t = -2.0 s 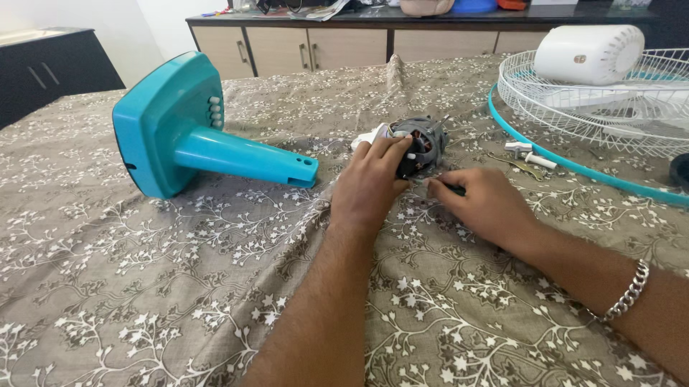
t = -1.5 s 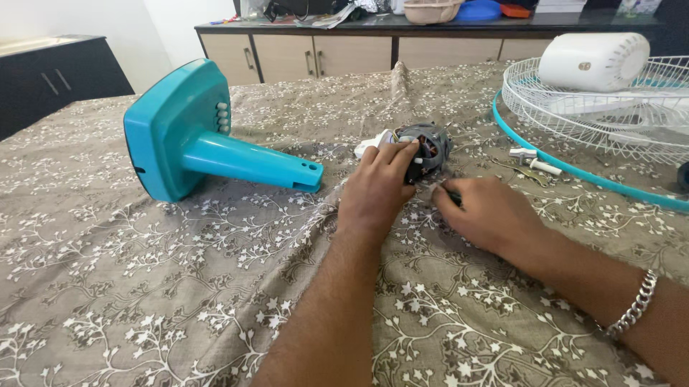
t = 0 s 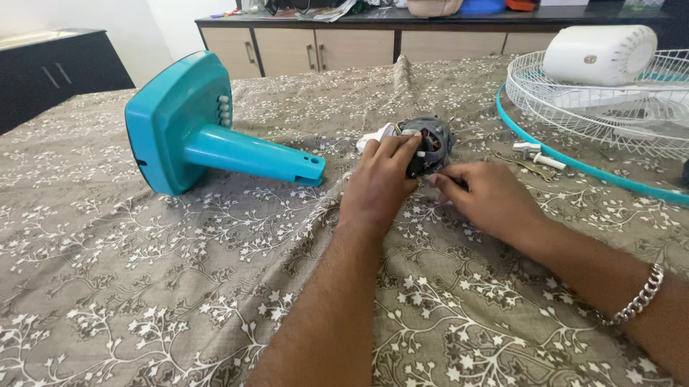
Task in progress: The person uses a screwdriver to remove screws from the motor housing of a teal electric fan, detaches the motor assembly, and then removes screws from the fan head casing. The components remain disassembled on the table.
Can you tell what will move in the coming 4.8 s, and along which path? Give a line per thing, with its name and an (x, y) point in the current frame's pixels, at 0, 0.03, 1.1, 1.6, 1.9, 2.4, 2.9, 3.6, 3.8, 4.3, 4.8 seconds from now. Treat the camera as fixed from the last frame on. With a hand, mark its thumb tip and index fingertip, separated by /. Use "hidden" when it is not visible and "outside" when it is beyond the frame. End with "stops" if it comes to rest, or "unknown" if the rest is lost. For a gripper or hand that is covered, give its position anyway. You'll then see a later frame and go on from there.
green-handled screwdriver: (452, 181) (452, 182) (446, 184) (442, 182) (451, 168) (448, 182) (448, 182) (445, 186) (446, 185) (446, 173) (466, 158)
left hand: (415, 185)/(417, 134) (415, 185)/(417, 134) (420, 189)/(418, 136) (416, 188)/(422, 137) (408, 182)/(411, 129) (409, 188)/(412, 133) (405, 182)/(412, 135) (411, 186)/(413, 137) (409, 185)/(413, 136) (418, 188)/(415, 135) (428, 189)/(432, 138)
right hand: (434, 182)/(437, 189) (435, 182)/(438, 187) (431, 190)/(441, 183) (429, 191)/(431, 178) (438, 169)/(437, 166) (435, 183)/(434, 190) (433, 183)/(434, 193) (428, 192)/(436, 177) (428, 187)/(432, 186) (426, 189)/(441, 178) (440, 166)/(436, 159)

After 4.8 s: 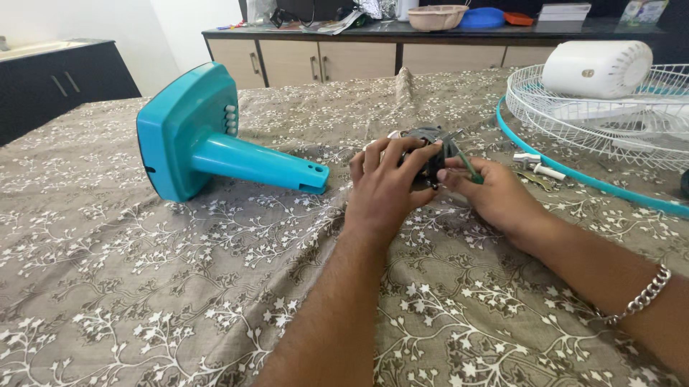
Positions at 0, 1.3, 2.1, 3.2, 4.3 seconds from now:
green-handled screwdriver: (468, 167) (481, 153) (480, 158) (479, 154) (520, 137)
black gearbox cover: (430, 169) (456, 148) (456, 152) (454, 160) (442, 187)
left hand: (431, 197)/(435, 147) (444, 171)/(437, 156) (442, 166)/(435, 160) (438, 166)/(430, 164) (449, 183)/(447, 172)
right hand: (443, 174)/(439, 167) (454, 162)/(456, 162) (452, 163)/(461, 165) (462, 156)/(460, 170) (493, 151)/(492, 149)

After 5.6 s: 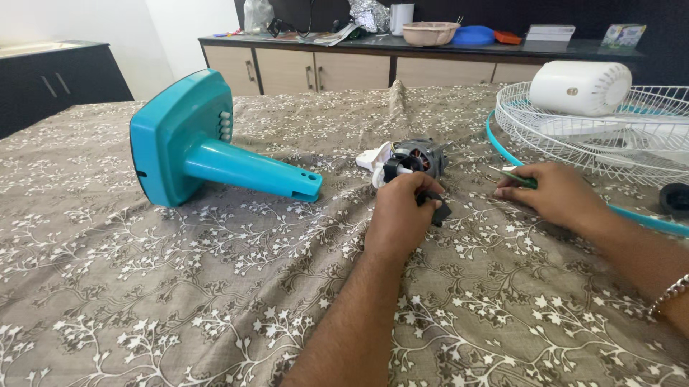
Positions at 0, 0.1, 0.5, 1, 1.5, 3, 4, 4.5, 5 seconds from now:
green-handled screwdriver: (515, 177) (517, 179) (530, 146) (467, 174) (524, 155) (439, 172) (430, 162) (431, 164) (453, 172)
black gearbox cover: (437, 210) (439, 211) (434, 192) (444, 173) (494, 162) hidden hidden hidden (483, 172)
white plastic gear shaft: (404, 170) (404, 170) (404, 170) (404, 170) (404, 170) (417, 178) (401, 173) (400, 175) (426, 177)
left hand: (438, 205)/(434, 189) (439, 205)/(436, 188) (438, 190)/(425, 162) (435, 179)/(415, 156) (397, 167)/(368, 162) (416, 193)/(379, 180) (401, 186)/(380, 168) (396, 190)/(401, 163) (401, 199)/(401, 174)
right hand: (500, 197)/(504, 186) (503, 198)/(506, 190) (501, 161)/(508, 165) (459, 186)/(454, 192) (502, 169)/(515, 159) (424, 184)/(427, 183) (411, 177)/(409, 170) (414, 177)/(411, 177) (444, 175)/(433, 191)

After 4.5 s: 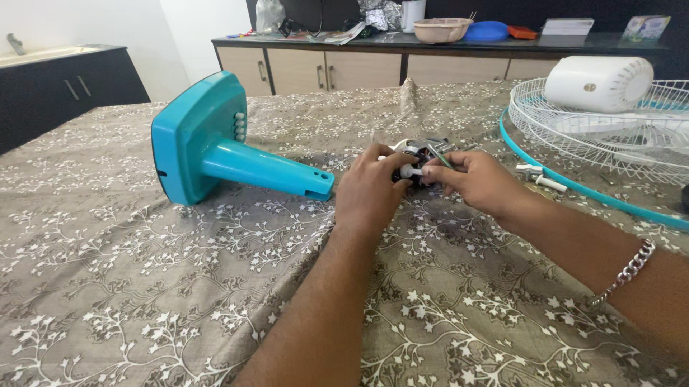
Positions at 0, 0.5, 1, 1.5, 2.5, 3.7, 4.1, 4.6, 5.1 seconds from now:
green-handled screwdriver: (442, 160) (465, 168) (484, 173) (474, 174) (472, 174) (474, 182) (543, 112) (522, 142) (520, 136)
white plastic gear shaft: (411, 171) (437, 173) (438, 173) (432, 166) (439, 170) (446, 190) (517, 118) (513, 151) (505, 151)
left hand: (407, 186)/(412, 159) (412, 196)/(412, 170) (431, 181)/(426, 158) (426, 168)/(418, 149) (437, 165)/(433, 163) (430, 162)/(411, 164) (381, 145)/(393, 161) (381, 146)/(391, 158) (379, 174)/(368, 157)
right hand: (425, 173)/(422, 174) (455, 171)/(444, 187) (466, 170)/(460, 177) (459, 180)/(456, 177) (458, 181)/(449, 182) (442, 205)/(442, 186) (513, 125)/(517, 117) (512, 169)/(514, 139) (501, 159)/(510, 147)

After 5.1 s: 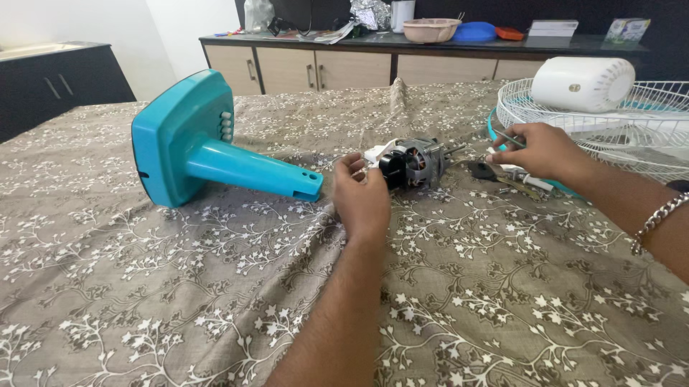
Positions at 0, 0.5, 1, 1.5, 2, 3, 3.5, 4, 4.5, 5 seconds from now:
green-handled screwdriver: (510, 140) (489, 157) (469, 175) (479, 182) (489, 173) (508, 172) (499, 188) (479, 169) (497, 154) (491, 163)
grey fan motor assembly: (413, 162) (417, 168) (429, 170) (427, 170) (432, 166) (436, 167) (428, 166) (415, 160) (429, 165) (439, 168)
left hand: (371, 177)/(360, 160) (395, 197)/(394, 162) (417, 211)/(410, 182) (412, 202)/(373, 158) (409, 194)/(377, 169) (437, 209)/(449, 152) (414, 188)/(423, 145) (416, 185)/(400, 156) (437, 202)/(423, 162) (447, 197)/(436, 164)
right hand: (491, 162)/(501, 151) (456, 178)/(467, 163) (430, 202)/(459, 182) (448, 191)/(472, 190) (452, 188)/(477, 176) (465, 179)/(486, 174) (499, 178)/(485, 151) (475, 177)/(473, 166) (491, 159)/(489, 153) (482, 169)/(493, 155)

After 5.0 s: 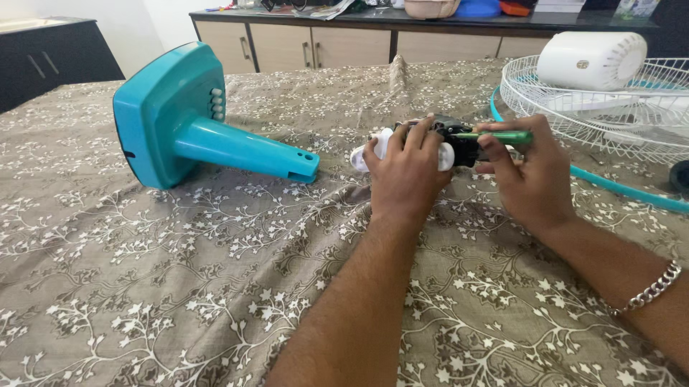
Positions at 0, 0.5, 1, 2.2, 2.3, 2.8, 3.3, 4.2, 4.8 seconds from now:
green-handled screwdriver: (495, 137) (500, 134) (500, 134) (495, 131) (494, 131) (482, 133) (488, 131) (481, 126) (483, 125)
left hand: (447, 174)/(436, 138) (444, 172)/(439, 130) (448, 174)/(444, 132) (449, 176)/(448, 123) (449, 176)/(448, 125) (448, 172)/(448, 125) (448, 172)/(449, 120) (444, 166)/(449, 119) (445, 168)/(441, 114)
right hand: (486, 142)/(497, 128) (490, 136)/(506, 126) (486, 138)/(502, 122) (491, 136)/(490, 107) (485, 135)/(490, 100) (481, 146)/(476, 123) (480, 144)/(489, 120) (496, 137)/(487, 111) (495, 134)/(490, 115)

